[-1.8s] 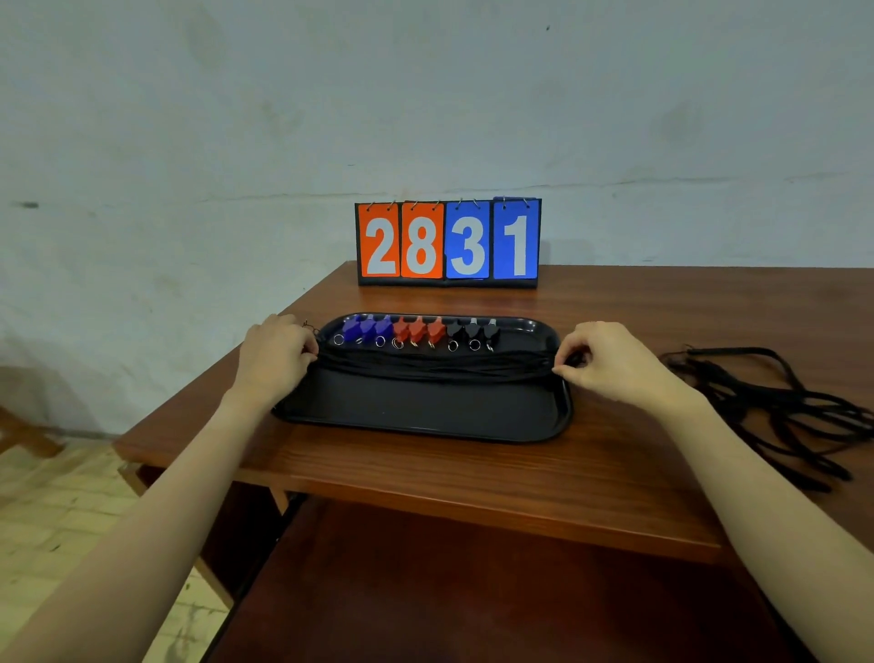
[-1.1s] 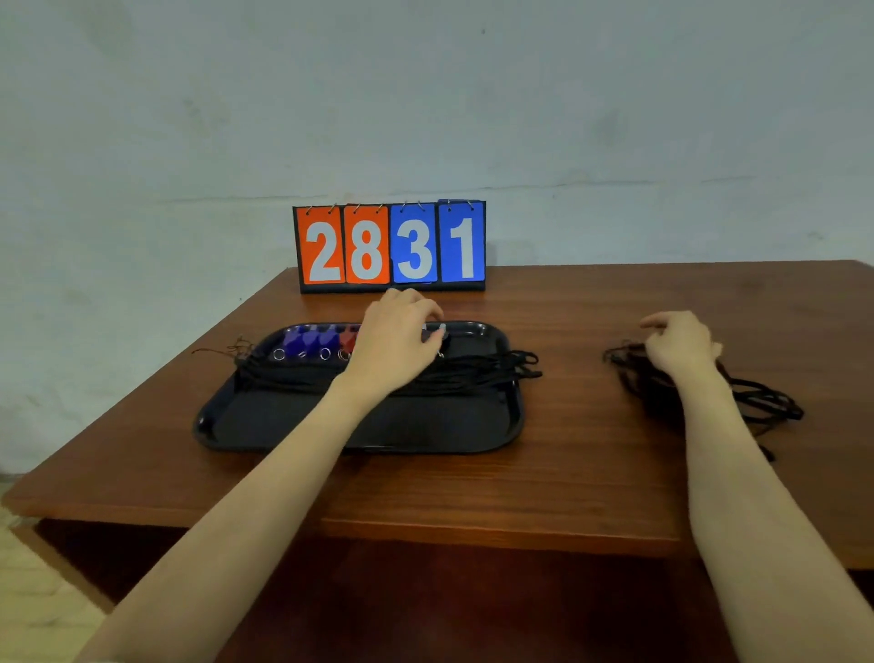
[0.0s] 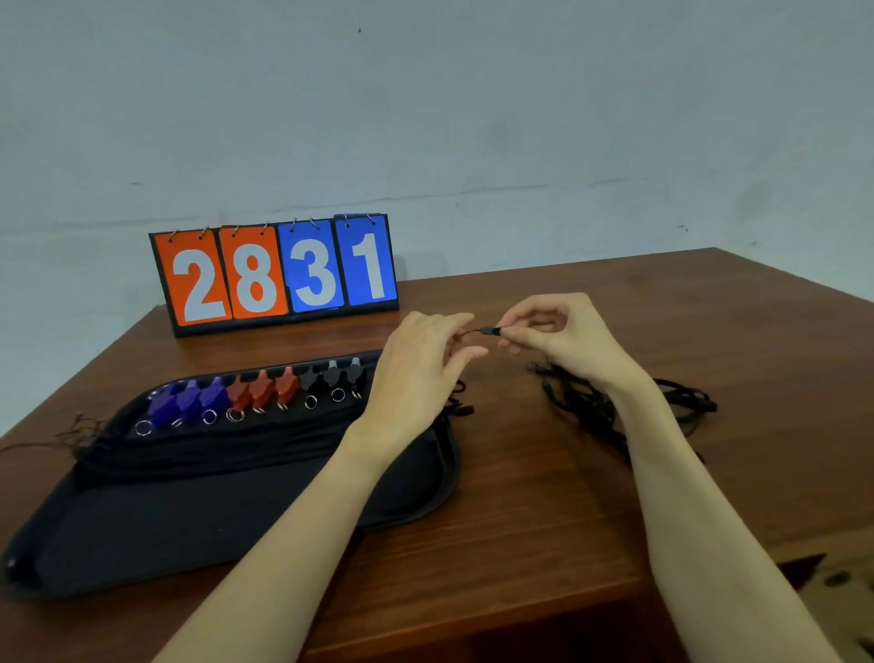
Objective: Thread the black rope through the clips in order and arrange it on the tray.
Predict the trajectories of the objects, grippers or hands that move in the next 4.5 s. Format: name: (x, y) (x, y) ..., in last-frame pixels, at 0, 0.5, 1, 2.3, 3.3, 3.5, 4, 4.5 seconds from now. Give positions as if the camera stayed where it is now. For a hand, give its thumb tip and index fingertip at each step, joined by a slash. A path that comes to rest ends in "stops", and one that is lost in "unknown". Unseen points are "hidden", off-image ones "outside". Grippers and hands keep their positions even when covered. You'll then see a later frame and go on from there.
black lanyard cord: (497, 332) (471, 308) (416, 304) (273, 476) hidden hidden hidden hidden
black lanyard cord: hidden hidden hidden hidden hidden hidden (562, 335) (520, 322)
left hand: (485, 345)/(474, 310) (348, 288)/(363, 291) (251, 280)/(270, 280) (81, 468)/(59, 478) (267, 383)/(249, 391) (385, 357)/(369, 354) (451, 345)/(437, 343) (473, 350)/(469, 329)
right hand: (502, 333)/(500, 329) (538, 285)/(547, 342) (537, 291)/(575, 326) (420, 445)/(417, 445) (514, 340)/(514, 339) (570, 353)/(561, 353) (579, 334)/(572, 340) (529, 319)/(514, 314)

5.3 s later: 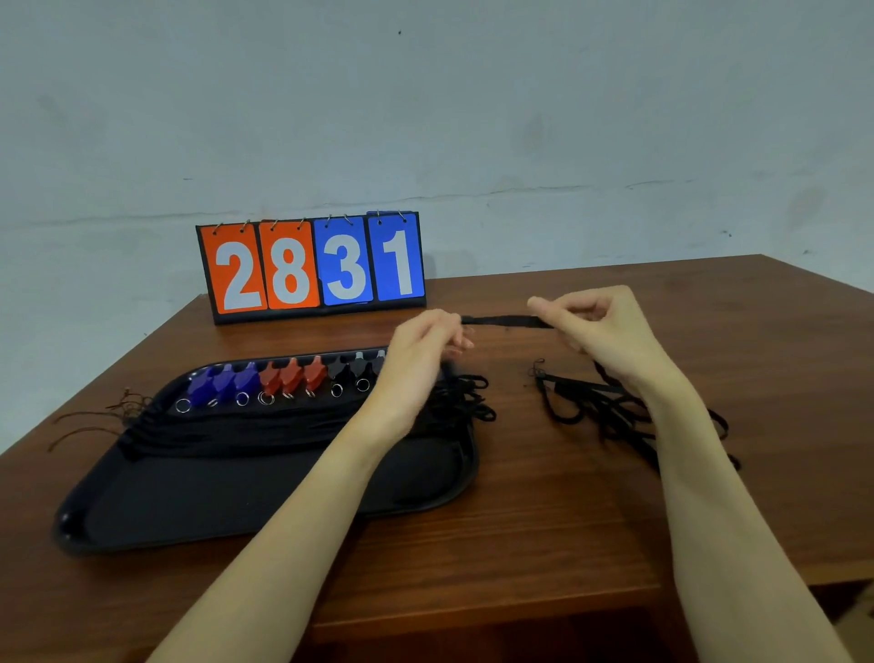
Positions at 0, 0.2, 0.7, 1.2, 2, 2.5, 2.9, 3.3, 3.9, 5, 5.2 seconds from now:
black lanyard cord: (516, 321) (528, 305) (460, 309) (312, 359) (294, 452) (298, 450) hidden hidden hidden hidden hidden
black lanyard cord: hidden hidden hidden hidden hidden hidden hidden (563, 384) (576, 322) (476, 296) (438, 299)
left hand: (452, 319)/(460, 347) (391, 297)/(387, 317) (296, 304)/(296, 315) (131, 332)/(140, 334) (143, 443)/(125, 443) (138, 444)/(67, 428) (297, 376)/(276, 352) (455, 321)/(446, 302) (486, 329)/(490, 315) (319, 278)/(335, 267) (269, 282)/(288, 278)
right hand: (533, 301)/(533, 326) (583, 264)/(574, 314) (588, 276)/(575, 298) (471, 366)/(469, 368) (432, 434)/(433, 435) (424, 428)/(420, 421) (499, 342)/(500, 339) (537, 367)/(552, 378) (547, 313)/(535, 311) (563, 279)/(609, 328) (566, 279)/(609, 329)

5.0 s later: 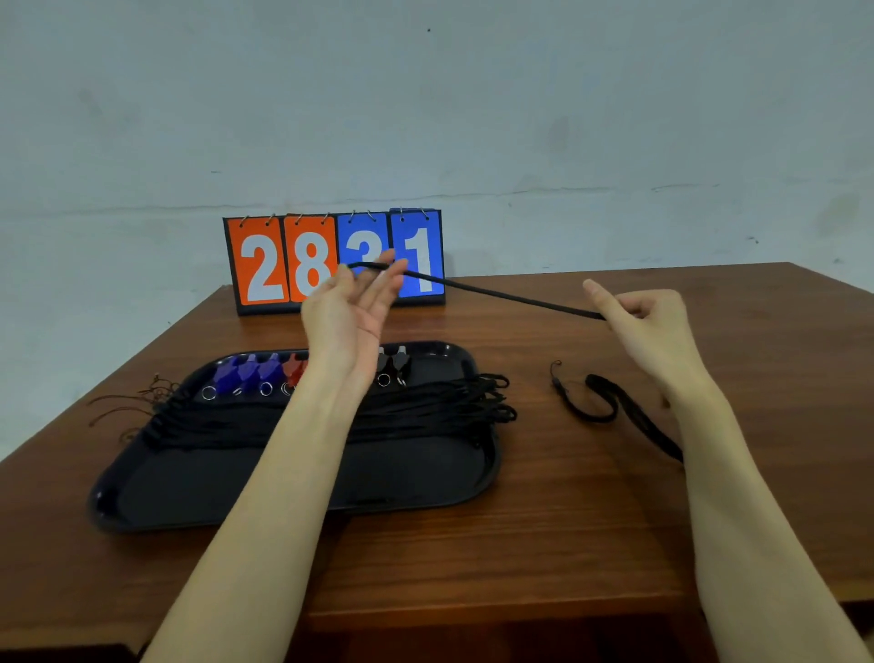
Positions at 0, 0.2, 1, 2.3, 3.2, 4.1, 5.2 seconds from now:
black lanyard cord: (503, 295) (464, 296) (337, 398) hidden hidden hidden hidden
black lanyard cord: (628, 406) (628, 406) hidden hidden (575, 398) (564, 367) (478, 325)
left hand: (348, 272)/(363, 262) (298, 275)/(317, 272) (163, 402)/(170, 407) (176, 396)/(146, 370) (462, 340)/(459, 324) (487, 350)/(492, 361) (354, 308)/(359, 296)
right hand: (591, 280)/(636, 332) (594, 280)/(636, 332) (477, 376)/(473, 392) (472, 387)/(497, 386) (547, 375)/(559, 386) (512, 348)/(512, 353) (537, 309)/(550, 347)

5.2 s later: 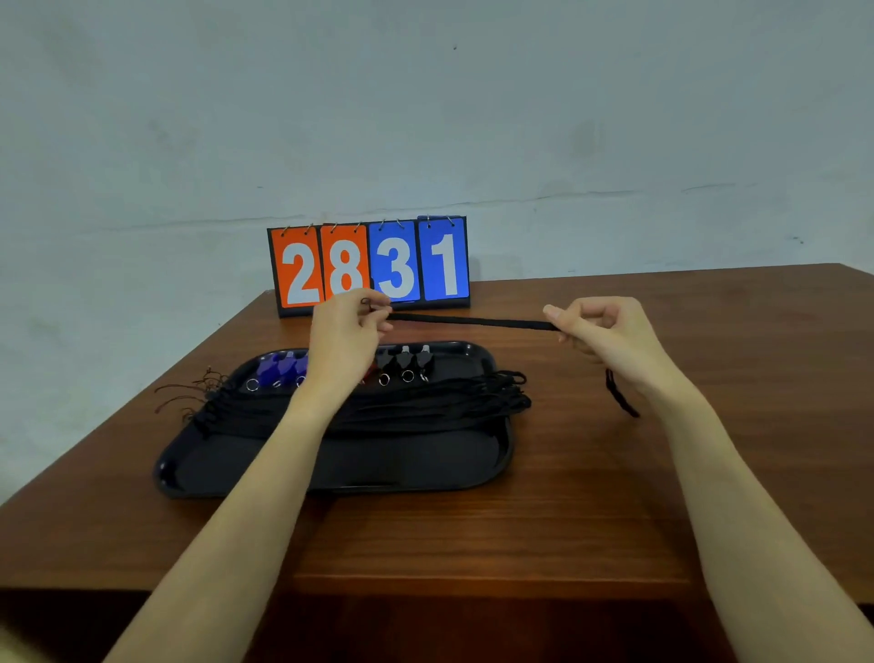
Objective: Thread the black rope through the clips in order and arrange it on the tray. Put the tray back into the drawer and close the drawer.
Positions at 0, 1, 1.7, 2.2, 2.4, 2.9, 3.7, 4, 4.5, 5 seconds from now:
black lanyard cord: (492, 323) (343, 435) (344, 437) hidden hidden hidden hidden hidden hidden hidden
black tray with whistles and cords: (344, 417) (344, 417) (344, 417) (344, 417) (344, 417) (333, 440) (350, 489) (373, 581) outside outside
left hand: (379, 308)/(385, 297) (204, 429)/(219, 426) (217, 419)/(223, 405) (410, 410)/(409, 383) (412, 419)/(411, 392) (171, 455)/(119, 450) (159, 499)/(128, 557) (118, 582)/(132, 644) outside outside
right hand: (548, 308)/(562, 344) (452, 422)/(445, 425) (448, 427)/(440, 414) (545, 381)/(538, 369) (563, 436)/(564, 418) (495, 433)/(511, 473) (554, 517)/(545, 542) (633, 594)/(625, 605) outside outside

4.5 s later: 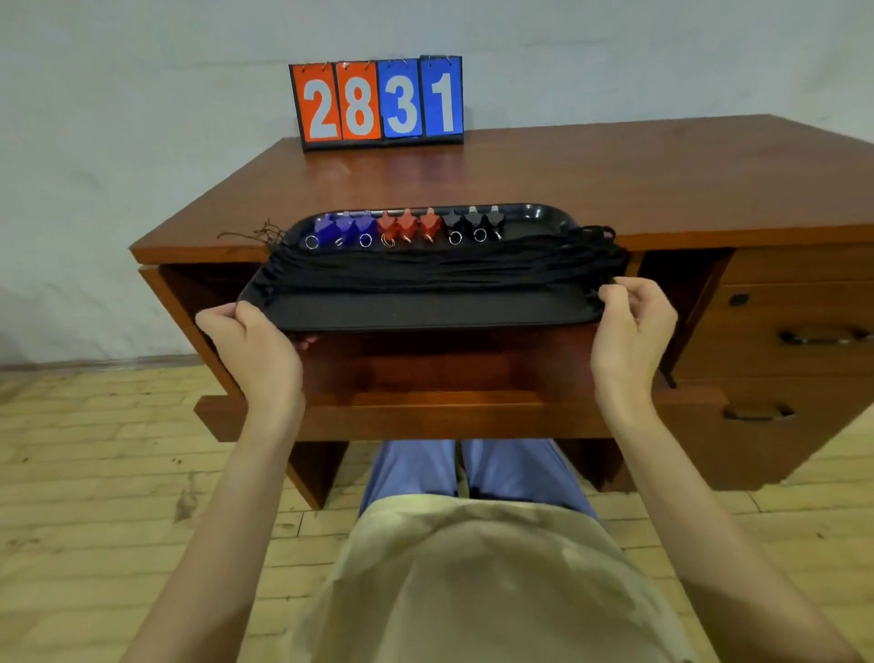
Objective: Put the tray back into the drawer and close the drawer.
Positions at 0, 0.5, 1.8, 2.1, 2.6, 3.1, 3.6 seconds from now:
black tray with whistles and cords: (426, 271) (430, 350) (440, 328) (437, 338) (436, 338) (434, 299) hidden
wooden sliding drawer: (451, 390) (451, 390) (451, 390) (451, 390) (452, 427) (455, 372) (459, 342)
left hand: (242, 308)/(248, 305) (227, 403)/(233, 404) (289, 349)/(280, 358) (287, 364)/(279, 375) (291, 375)/(248, 364) (308, 317)/(274, 311) (375, 316)/(324, 315)
right hand: (611, 284)/(601, 279) (643, 366)/(629, 354) (584, 340)/(588, 337) (576, 355)/(586, 366) (577, 357)/(609, 334) (558, 332)/(600, 299) (529, 354)/(582, 306)

